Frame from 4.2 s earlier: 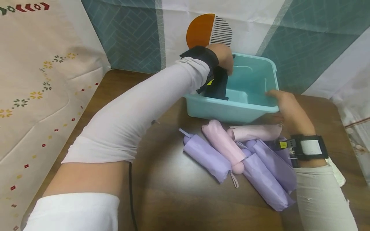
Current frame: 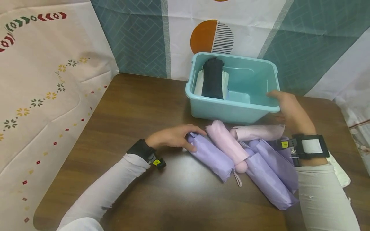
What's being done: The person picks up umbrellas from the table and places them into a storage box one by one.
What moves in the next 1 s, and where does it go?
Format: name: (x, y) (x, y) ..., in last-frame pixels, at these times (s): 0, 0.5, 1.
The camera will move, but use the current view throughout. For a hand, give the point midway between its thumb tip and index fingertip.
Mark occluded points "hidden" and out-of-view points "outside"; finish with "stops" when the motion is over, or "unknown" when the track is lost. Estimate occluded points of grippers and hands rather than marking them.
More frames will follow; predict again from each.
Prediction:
lavender folded umbrella: (211, 157) (210, 157) (198, 151)
left hand: (199, 142) (198, 142) (186, 133)

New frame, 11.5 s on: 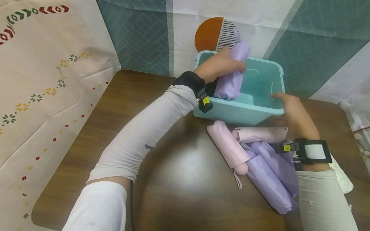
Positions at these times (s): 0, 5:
lavender folded umbrella: (232, 72) (249, 99)
pink folded umbrella: (228, 145) (220, 141)
left hand: (237, 65) (210, 126)

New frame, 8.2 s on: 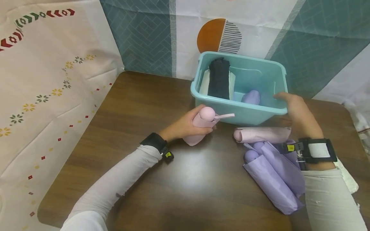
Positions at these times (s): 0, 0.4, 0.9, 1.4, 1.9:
pink folded umbrella: (200, 126) (199, 126) (198, 125) (200, 121) (203, 92)
left hand: (209, 122) (210, 121) (208, 119) (210, 115) (213, 83)

